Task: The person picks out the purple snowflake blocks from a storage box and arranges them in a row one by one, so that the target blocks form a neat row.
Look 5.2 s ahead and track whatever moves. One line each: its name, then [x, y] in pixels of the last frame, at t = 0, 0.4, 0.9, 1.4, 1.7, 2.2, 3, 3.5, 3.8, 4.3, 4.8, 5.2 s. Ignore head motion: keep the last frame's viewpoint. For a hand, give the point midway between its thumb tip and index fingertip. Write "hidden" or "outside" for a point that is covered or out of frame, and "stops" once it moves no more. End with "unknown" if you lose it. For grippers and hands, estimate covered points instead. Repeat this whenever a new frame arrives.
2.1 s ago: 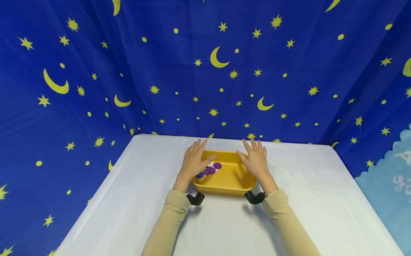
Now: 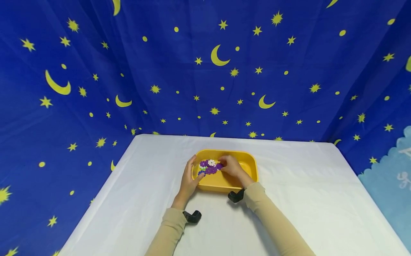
purple snowflake block: [219, 166] [221, 166] [224, 162] [227, 158] [231, 155] [240, 152] [256, 152] [260, 158] [261, 161] stops
right hand: [218, 165] [218, 168] [219, 165] [222, 157] [229, 153] [239, 150] [257, 150] [261, 155] [263, 157] [262, 158] [264, 160] [266, 156]

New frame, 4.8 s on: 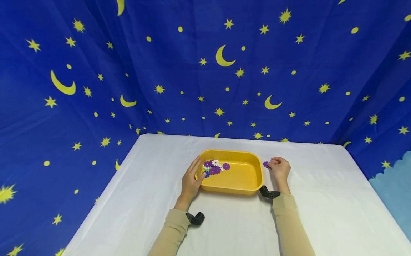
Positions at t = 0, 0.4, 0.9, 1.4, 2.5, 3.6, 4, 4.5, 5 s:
purple snowflake block: [226, 166] [226, 166] [226, 166] [226, 166] [226, 166] [225, 170] [225, 167] [228, 161] [230, 159]
right hand: [269, 162] [271, 158] [264, 149] [240, 153] [226, 163] [223, 171] [223, 167] [226, 161] [229, 157]

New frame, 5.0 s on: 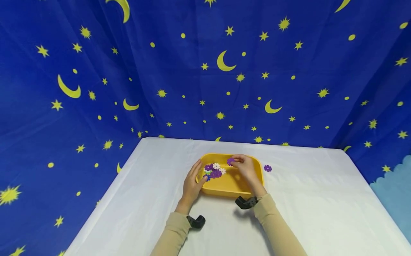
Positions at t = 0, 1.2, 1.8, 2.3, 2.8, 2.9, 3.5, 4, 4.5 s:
purple snowflake block: [231, 161] [257, 154] [270, 159] [275, 164] [276, 167] stops
right hand: [230, 160] [257, 153] [270, 158] [276, 163] [277, 166] [277, 167] [278, 168] [278, 160] [271, 154]

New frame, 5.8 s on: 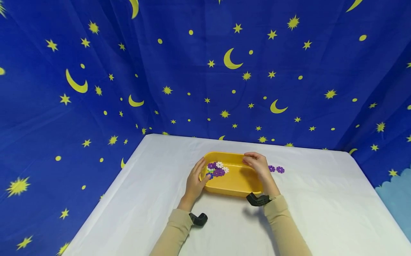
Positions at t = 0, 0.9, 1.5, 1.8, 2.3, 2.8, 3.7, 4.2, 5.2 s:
purple snowflake block: [221, 172] [221, 172] [221, 172] [219, 174] [218, 175] [217, 174] [217, 170] [219, 167] [224, 163]
right hand: [243, 156] [224, 166] [220, 172] [218, 174] [216, 175] [215, 174] [216, 172] [218, 168] [222, 163]

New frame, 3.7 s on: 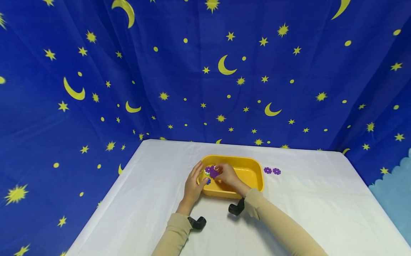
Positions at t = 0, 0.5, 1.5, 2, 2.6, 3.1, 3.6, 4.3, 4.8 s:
purple snowflake block: [215, 173] [216, 169] [221, 166] [223, 165] [234, 159] [247, 156] [264, 154] [278, 160] [284, 164]
right hand: [213, 175] [216, 171] [220, 166] [223, 165] [232, 160] [247, 155] [264, 154] [279, 161] [282, 164]

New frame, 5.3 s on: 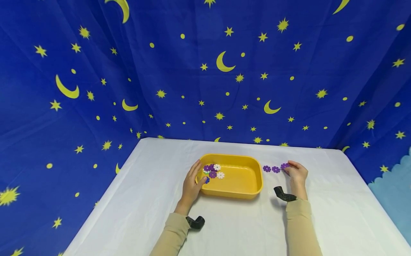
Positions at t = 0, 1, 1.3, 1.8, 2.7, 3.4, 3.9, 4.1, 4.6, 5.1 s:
right hand: [285, 166] [290, 165] [291, 164] [291, 161] [285, 154] [273, 149] [263, 150] [261, 150] [249, 151] [238, 155]

